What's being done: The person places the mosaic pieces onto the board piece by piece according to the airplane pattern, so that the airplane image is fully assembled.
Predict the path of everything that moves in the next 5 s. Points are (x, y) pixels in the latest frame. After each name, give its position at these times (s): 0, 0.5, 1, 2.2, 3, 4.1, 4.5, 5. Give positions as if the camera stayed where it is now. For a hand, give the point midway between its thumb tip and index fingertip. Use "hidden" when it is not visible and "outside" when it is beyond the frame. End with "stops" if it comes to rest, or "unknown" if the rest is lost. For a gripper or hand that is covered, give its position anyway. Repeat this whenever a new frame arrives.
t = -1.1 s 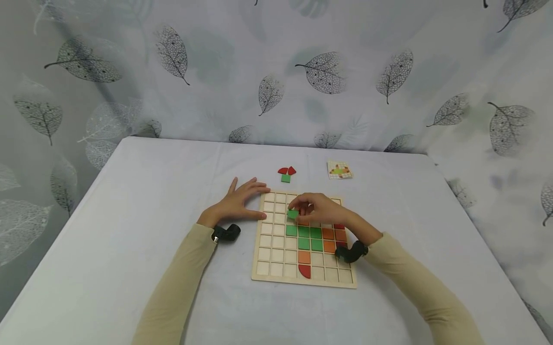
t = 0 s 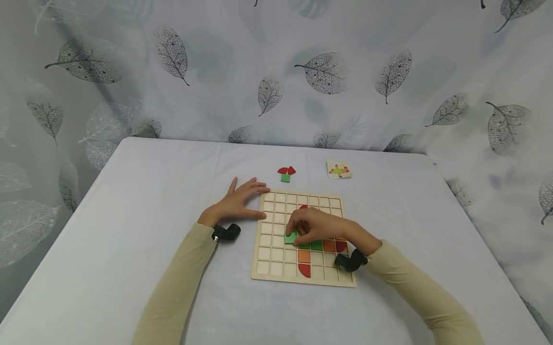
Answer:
right hand: (293, 241) (291, 240) (292, 241) (293, 203) (294, 184) (287, 183) stops

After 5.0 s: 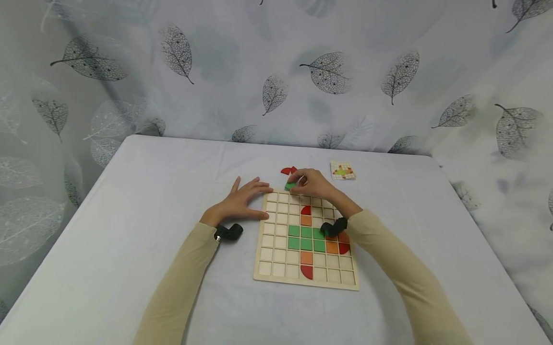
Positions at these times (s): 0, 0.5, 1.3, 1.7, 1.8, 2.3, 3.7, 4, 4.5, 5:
green square tile: (290, 187) (289, 194) (286, 212) (284, 220) (284, 223) (282, 235) (281, 243) stops
right hand: (292, 187) (290, 194) (286, 213) (284, 222) (284, 224) (284, 237) (285, 236) (287, 223) (291, 209) (296, 195)

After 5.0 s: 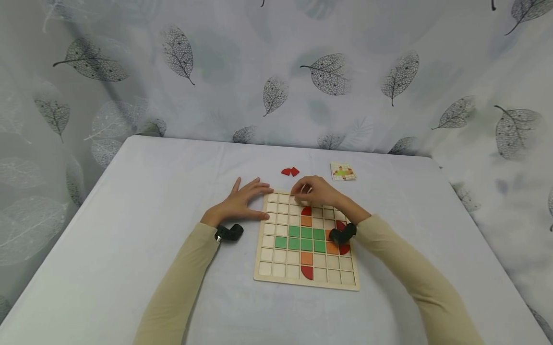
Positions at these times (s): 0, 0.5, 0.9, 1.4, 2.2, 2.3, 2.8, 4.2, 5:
red quarter-circle tile: (295, 172) (295, 172) (293, 173) (295, 174) (296, 180) (296, 181) (293, 186) (285, 208) (282, 229)
right hand: (296, 195) (298, 180) (296, 176) (296, 176) (298, 182) (298, 182) (295, 187) (288, 209) (285, 230)

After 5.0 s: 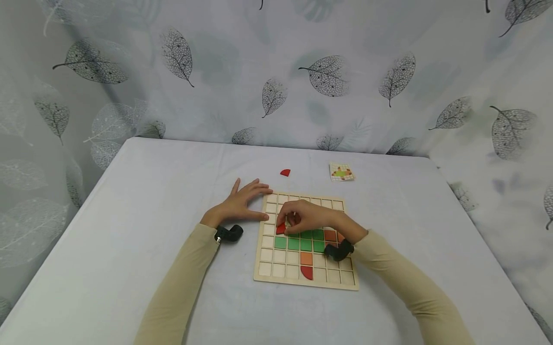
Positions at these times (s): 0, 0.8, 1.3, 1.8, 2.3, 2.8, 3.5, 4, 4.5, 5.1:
right hand: (284, 230) (284, 231) (284, 224) (286, 208) (290, 192) (294, 183) (290, 176) (289, 179) (290, 180) (293, 183)

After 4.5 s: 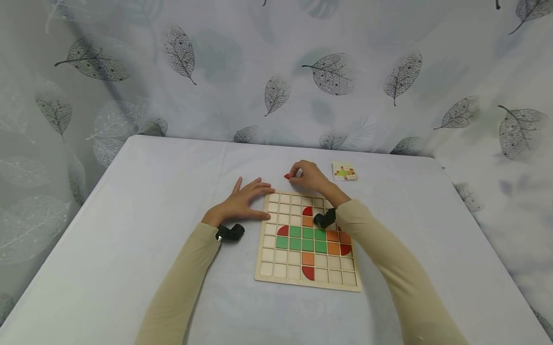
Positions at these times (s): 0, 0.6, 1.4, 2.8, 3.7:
red quarter-circle tile: (288, 176) (293, 181) (291, 190) (279, 216) hidden
right hand: (293, 180) (295, 183) (293, 191) (281, 217) unknown

